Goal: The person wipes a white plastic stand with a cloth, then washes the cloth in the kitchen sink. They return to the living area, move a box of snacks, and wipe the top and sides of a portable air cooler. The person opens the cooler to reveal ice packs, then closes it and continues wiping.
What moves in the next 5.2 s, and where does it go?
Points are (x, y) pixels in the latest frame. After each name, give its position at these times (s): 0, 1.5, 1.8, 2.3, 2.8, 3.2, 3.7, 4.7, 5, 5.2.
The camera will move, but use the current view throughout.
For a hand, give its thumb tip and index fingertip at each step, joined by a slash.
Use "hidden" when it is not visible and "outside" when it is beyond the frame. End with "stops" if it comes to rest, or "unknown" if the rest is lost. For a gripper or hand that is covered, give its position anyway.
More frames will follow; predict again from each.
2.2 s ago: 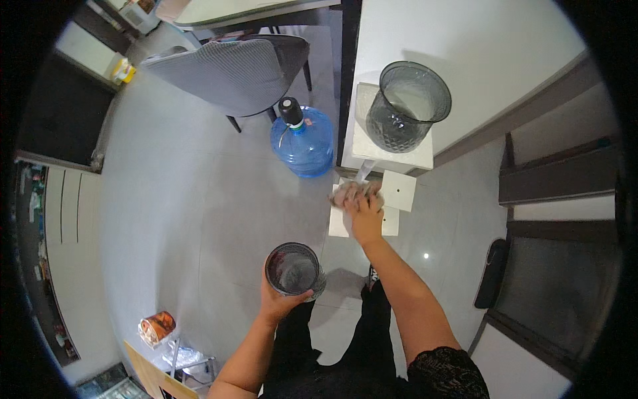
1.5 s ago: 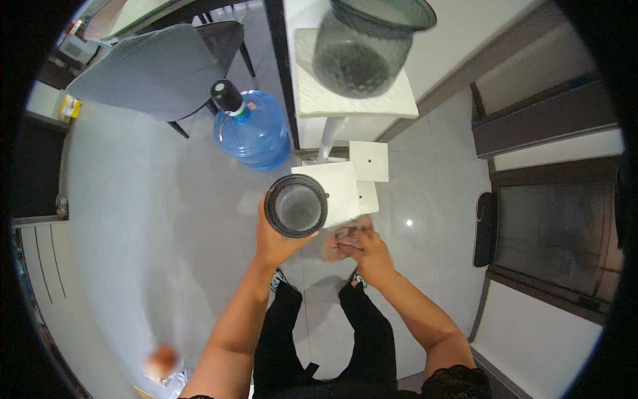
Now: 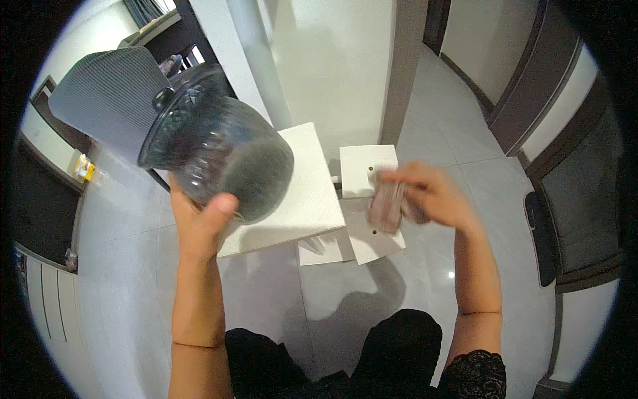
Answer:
pinkish-grey cleaning cloth: (389, 204) (305, 107) (309, 184) (324, 192) (311, 203) (307, 218) (301, 241) (320, 233) (316, 204) (320, 218)
small smoky glass vase: (219, 150) (205, 150) (220, 155) (220, 162) (229, 157) (239, 166) (236, 156) (217, 154) (224, 158) (237, 172)
left hand: (228, 196)/(196, 133) (192, 191)/(189, 149) (222, 208)/(193, 154) (220, 215)/(196, 154) (211, 201)/(208, 150) (238, 194)/(230, 153) (235, 187)/(221, 146) (212, 196)/(193, 148) (204, 194)/(196, 154) (225, 196)/(220, 155)
right hand: (408, 188)/(387, 177) (306, 119)/(300, 112) (308, 183)/(309, 166) (343, 177)/(345, 173) (306, 199)/(311, 188) (311, 192)/(319, 177) (296, 242)/(305, 221) (316, 235)/(317, 232) (310, 214)/(318, 205) (309, 224)/(312, 214)

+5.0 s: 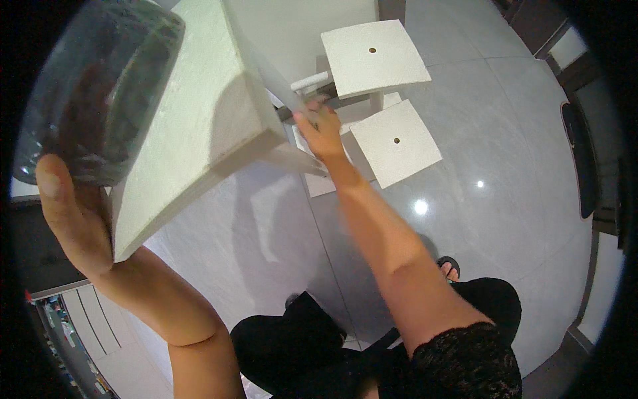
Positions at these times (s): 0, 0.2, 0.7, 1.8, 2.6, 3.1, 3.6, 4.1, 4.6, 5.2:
pinkish-grey cleaning cloth: (311, 112) (319, 128) (339, 168) (245, 52) (305, 127) (309, 160) (313, 151) (309, 137) (321, 183) (364, 125)
small smoky glass vase: (100, 90) (104, 97) (109, 67) stops
left hand: (55, 162)/(75, 109) (58, 152)/(85, 90) (48, 231)/(35, 117) (245, 67)/(238, 59) (324, 145)/(321, 127) (304, 154)/(305, 144) (316, 179)/(317, 162) (314, 155)/(314, 139) (321, 203)/(323, 191) (330, 179)/(331, 165)
right hand: (306, 125)/(313, 112) (309, 139)/(311, 127) (340, 177)/(342, 169) (291, 157)/(316, 119) (292, 148)/(313, 117) (290, 148)/(313, 117) (286, 151)/(306, 121) (283, 151)/(306, 120) (319, 196)/(337, 169) (339, 126)/(341, 119)

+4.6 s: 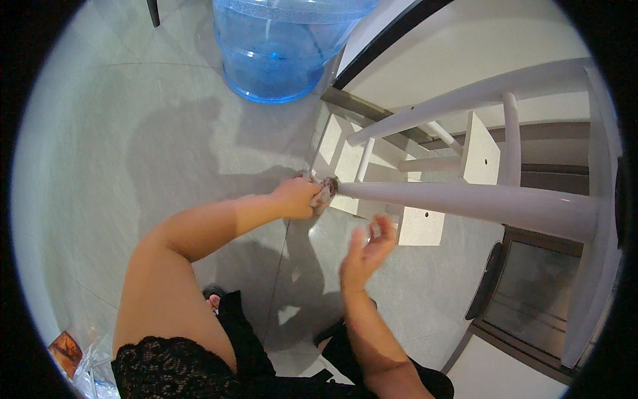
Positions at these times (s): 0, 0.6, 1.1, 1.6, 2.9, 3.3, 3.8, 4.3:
pinkish-grey cleaning cloth: (322, 193) (386, 167) (390, 159) (379, 155) (408, 191) (408, 202) (441, 222) (418, 160)
left hand: (310, 213)/(317, 200) (325, 191)/(332, 177) (324, 189)/(334, 178) (323, 190)/(335, 178) (301, 197)/(325, 174) (312, 213)/(313, 197) (388, 214)/(369, 194) (381, 205)/(377, 181)
right hand: (357, 225)/(388, 212) (366, 151)/(368, 144) (374, 167)/(382, 161) (364, 158)/(372, 153) (412, 205)/(426, 198) (413, 221)/(421, 218) (441, 230)/(440, 229) (409, 161)/(412, 154)

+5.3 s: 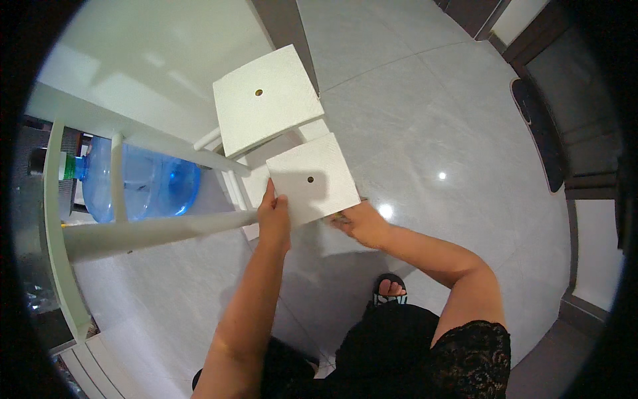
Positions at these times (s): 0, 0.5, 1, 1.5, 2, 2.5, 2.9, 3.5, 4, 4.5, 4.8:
pinkish-grey cleaning cloth: (339, 216) (358, 194) (280, 91) (334, 88) (316, 120) (223, 138) (273, 105) (289, 106) (273, 106) (246, 123) (237, 131)
white tiered plastic stand: (234, 175) (234, 175) (192, 178) (206, 164) (227, 185) (220, 180) (221, 180) (222, 187) stops
left hand: (283, 197)/(273, 180) (259, 228)/(245, 227) (173, 206)/(149, 204) (166, 201)/(159, 209) (157, 245)/(149, 251) (165, 263)/(159, 270) (160, 263)/(157, 270) (159, 262)/(156, 269) stops
right hand: (337, 223)/(327, 207) (345, 201)/(342, 188) (325, 86)/(301, 66) (353, 90)/(346, 74) (310, 109)/(304, 103) (223, 139)/(218, 137) (279, 108)/(276, 101) (274, 113)/(275, 107) (281, 102)/(276, 96) (257, 126)/(251, 117) (243, 131)/(239, 123)

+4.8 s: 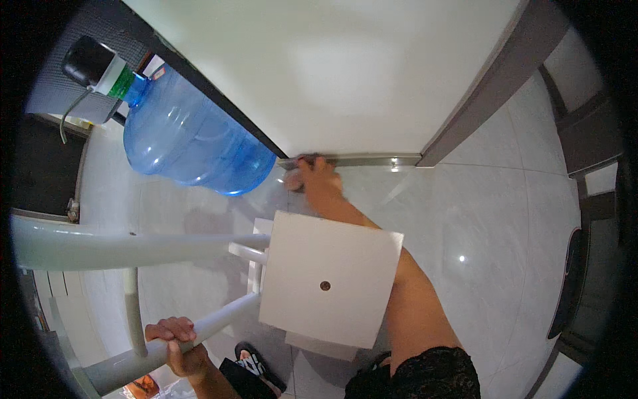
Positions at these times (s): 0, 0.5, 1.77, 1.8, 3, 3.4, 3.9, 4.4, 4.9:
pinkish-grey cleaning cloth: (300, 173) hidden (362, 248) (370, 254) (408, 268) (410, 276) (359, 299) (355, 311) (339, 323)
white tiered plastic stand: (261, 279) (266, 282) (266, 282) (266, 281) (284, 254) (310, 259) (301, 263) (284, 259) (280, 299)
left hand: (173, 342)/(167, 334) (298, 356)/(277, 351) (220, 313)/(207, 307) (216, 314)/(202, 305) (262, 268)/(250, 271) (276, 248)/(272, 257) (286, 251)/(271, 244) (297, 258)/(281, 240) (297, 262)/(284, 243)
right hand: (306, 177)/(306, 164) (364, 220)/(361, 209) (366, 250)/(363, 244) (372, 254)/(369, 249) (428, 262)/(424, 243) (426, 275)/(425, 254) (371, 299)/(371, 277) (360, 299)/(362, 277) (338, 309)/(340, 286)

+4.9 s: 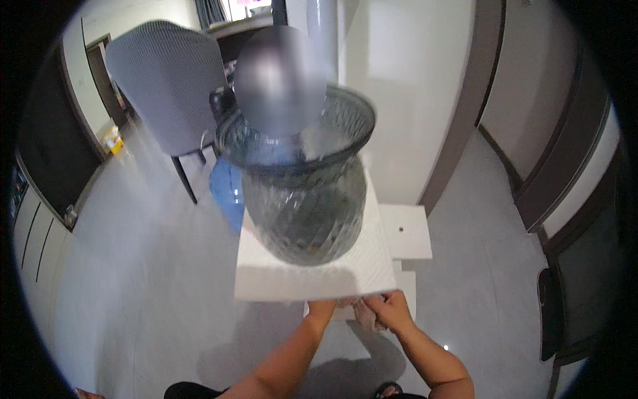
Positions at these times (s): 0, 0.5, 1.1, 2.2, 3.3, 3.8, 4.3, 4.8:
pinkish-grey cleaning cloth: (365, 313) (327, 332) (328, 340) (289, 317) (314, 216) (220, 306) hidden hidden
white tiered plastic stand: (349, 264) (336, 261) (336, 261) (336, 261) (336, 261) (336, 261) (336, 261) hidden
left hand: (336, 278)/(328, 266) (283, 288)/(277, 283) (276, 293)/(281, 294) (281, 290)/(304, 305) (314, 225)/(304, 215) (203, 294)/(223, 297) unknown
right hand: (366, 298)/(365, 288) (331, 323)/(329, 316) (337, 329)/(334, 325) (302, 329)/(300, 306) (317, 363)/(312, 337) outside unknown

